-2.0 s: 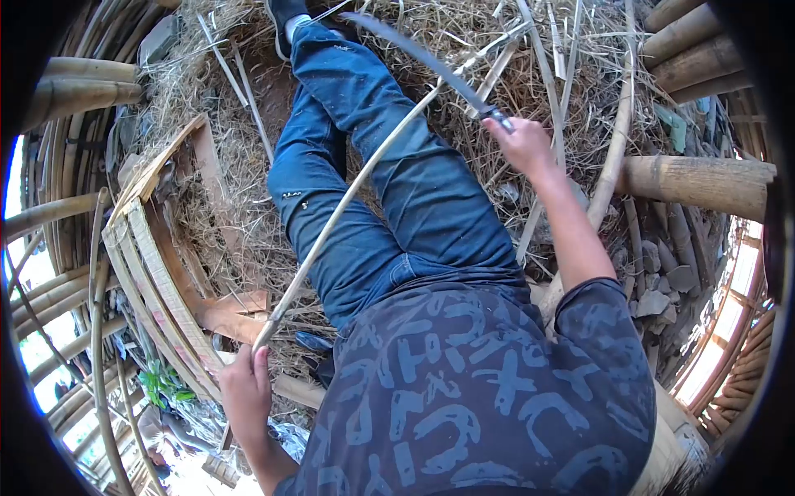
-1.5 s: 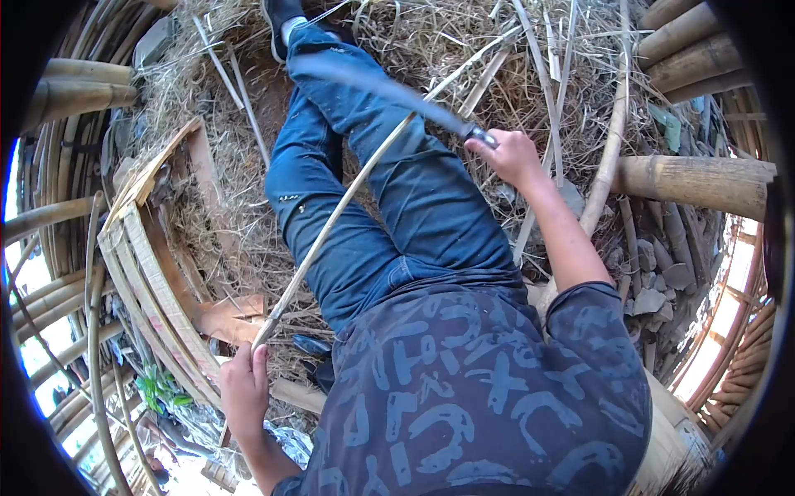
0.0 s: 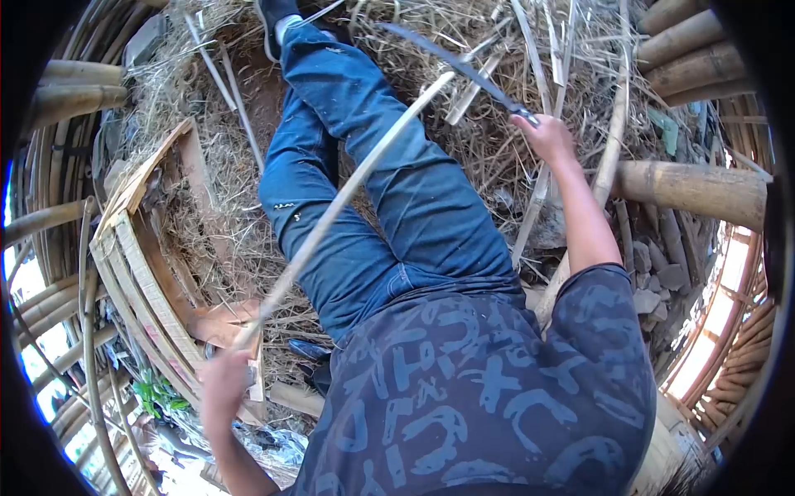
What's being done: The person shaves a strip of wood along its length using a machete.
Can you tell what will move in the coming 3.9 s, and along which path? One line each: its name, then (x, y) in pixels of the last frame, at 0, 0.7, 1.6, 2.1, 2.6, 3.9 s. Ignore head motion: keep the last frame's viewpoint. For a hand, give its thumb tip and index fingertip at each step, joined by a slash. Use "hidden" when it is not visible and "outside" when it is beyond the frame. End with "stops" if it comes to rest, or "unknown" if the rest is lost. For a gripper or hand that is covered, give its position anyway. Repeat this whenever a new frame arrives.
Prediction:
machete with dark handle: (466, 69) (439, 52) hidden outside (361, 76) (426, 21)
long thin bamboo strip: (333, 211) (278, 229) (235, 163) (460, 111) (475, 196) (484, 149)
left hand: (241, 353)/(243, 360) (218, 348)/(213, 360) (244, 323)/(248, 328) (351, 304)/(341, 306) (365, 350)/(352, 355) (413, 339)/(400, 347)
right hand: (512, 117)/(531, 135) (476, 133)/(498, 156) (652, 467)/(655, 351) (568, 190)/(591, 172) (533, 213)/(548, 179) (560, 150)/(563, 143)

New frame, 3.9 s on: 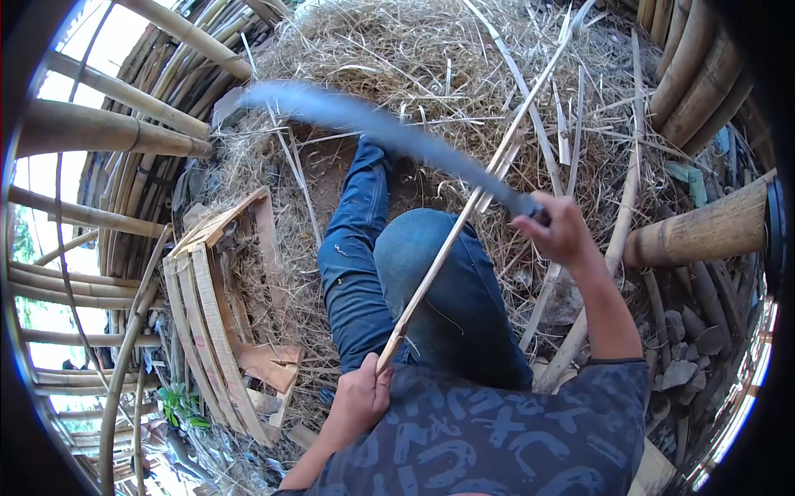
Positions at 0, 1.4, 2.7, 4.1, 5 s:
machete with dark handle: (404, 139) (335, 164) (288, 236) (271, 255) (249, 285)
long thin bamboo strip: (457, 229) (358, 251) (300, 295) (284, 293) (289, 301)
left hand: (389, 367)/(380, 372) (324, 353)/(320, 361) (282, 389)/(281, 396) (272, 382)/(268, 390) (276, 377)/(271, 385)
right hand: (508, 222)/(527, 217) (406, 194)/(435, 188) (335, 231)/(355, 205) (321, 272)/(352, 266) (302, 292)/(322, 281)

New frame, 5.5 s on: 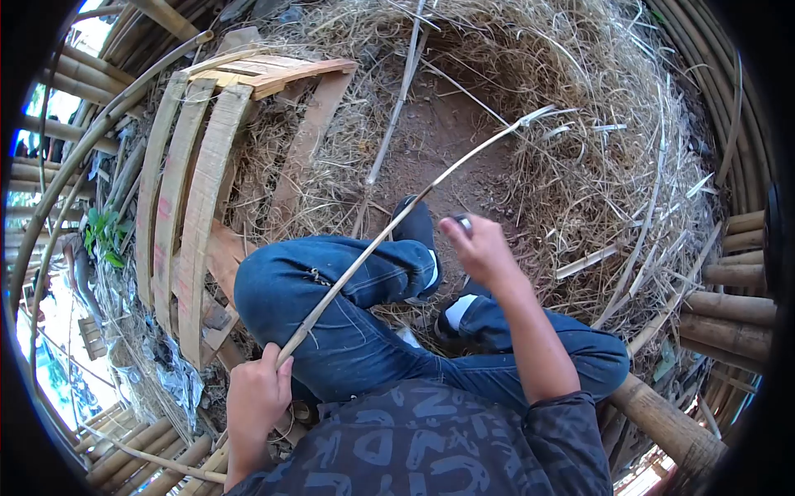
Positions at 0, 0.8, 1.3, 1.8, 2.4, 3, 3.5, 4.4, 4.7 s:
machete with dark handle: (410, 186) (344, 177) (431, 139) (420, 139) (325, 199) (424, 150) (437, 165) (419, 171) (456, 147)
long thin bamboo strip: (366, 253) (367, 245) (365, 245) (362, 242) (377, 236) (375, 239) (363, 247) (371, 248) (369, 251)
left hand: (291, 360)/(278, 365) (290, 349)/(278, 359) (290, 347)/(277, 359) (288, 348)/(276, 357) (300, 347)/(288, 362) (307, 338)/(287, 361) (303, 333)/(283, 357) (303, 334)/(282, 359) (303, 340)/(283, 365)
right hand: (440, 222)/(456, 237) (401, 248)/(426, 255) (458, 205)/(473, 222) (460, 202)/(473, 214) (393, 262)/(411, 265) (448, 224)/(458, 241) (459, 212)/(470, 222) (443, 209)/(453, 224) (478, 205)/(489, 220)

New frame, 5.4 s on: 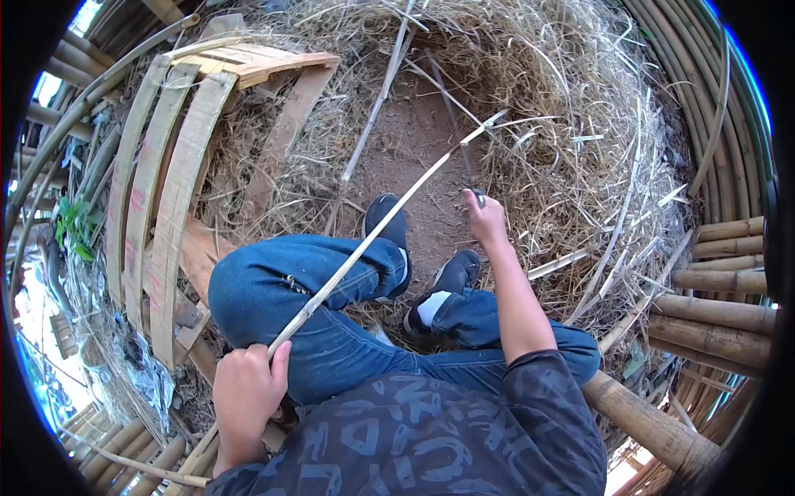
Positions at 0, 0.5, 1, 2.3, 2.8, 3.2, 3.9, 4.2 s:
machete with dark handle: (457, 134) (454, 135) (456, 140) (396, 160) (438, 144) (459, 149) (479, 142) (483, 152)
right hand: (464, 193)/(469, 212) (462, 192)/(468, 207) (470, 200)/(478, 213) (451, 214)/(467, 214) (465, 199)/(476, 209) (463, 201)/(467, 218) (472, 202)/(469, 219) (473, 207)/(468, 228)

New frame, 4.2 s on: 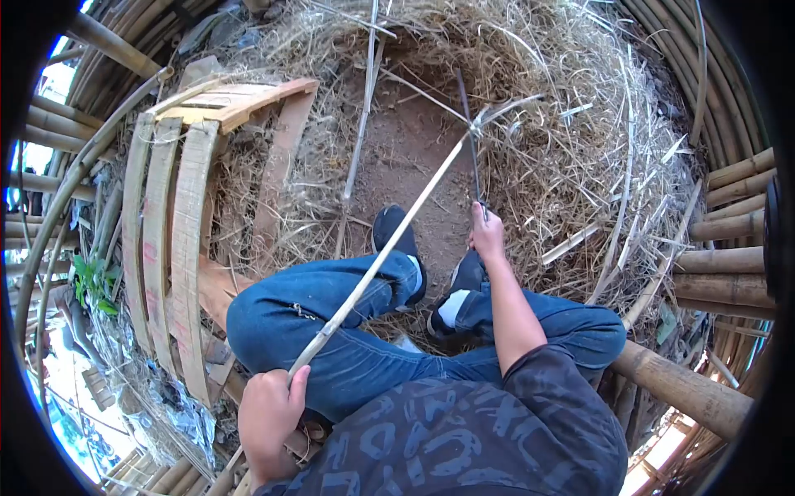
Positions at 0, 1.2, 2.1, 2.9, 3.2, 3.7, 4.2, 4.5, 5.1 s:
machete with dark handle: (473, 146) (491, 200) (475, 214) (472, 221) (462, 218) (423, 228) (442, 239) (451, 238) (452, 241)
long thin bamboo strip: (374, 268) (385, 355) (401, 395) (451, 388) (399, 425) (348, 436) (321, 397) (329, 401) (331, 396)
left hand: (304, 369)/(288, 394) (304, 463)/(291, 467) outside outside unknown
right hand: (473, 202)/(473, 224) (492, 256)/(482, 277) (481, 266)/(477, 294) (475, 270)/(474, 300) (474, 280)/(475, 305) (456, 293)/(455, 316) (473, 314)/(471, 334) (477, 313)/(477, 331) (483, 305)/(487, 314)

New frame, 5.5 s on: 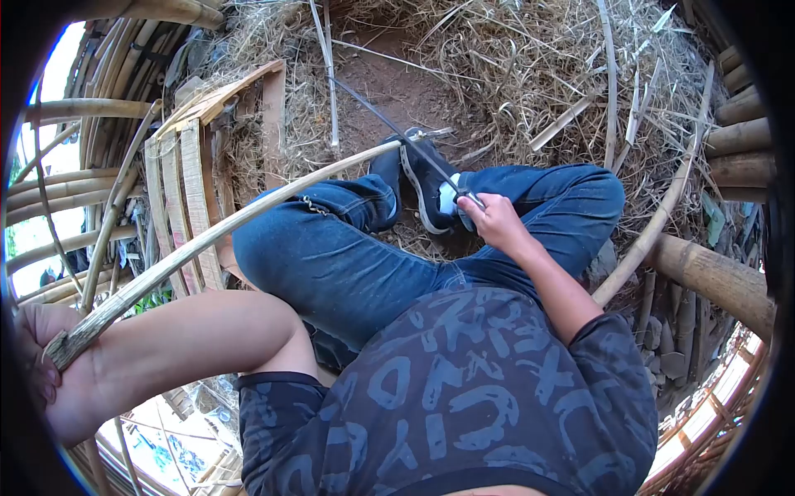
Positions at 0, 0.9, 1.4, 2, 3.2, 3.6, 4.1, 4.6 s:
machete with dark handle: (410, 143) (427, 145) (384, 122) (384, 121) (360, 118) (387, 120) (399, 113) (384, 113)
long thin bamboo strip: (217, 231) (217, 205) (190, 183) (203, 191) (196, 198) stops
right hand: (461, 199)/(474, 211) (471, 188)/(487, 203) (425, 153)/(447, 165) (424, 164)/(447, 172) (426, 171)/(431, 165) (424, 166)/(444, 170) (437, 146)/(453, 155) (417, 147)/(435, 173)

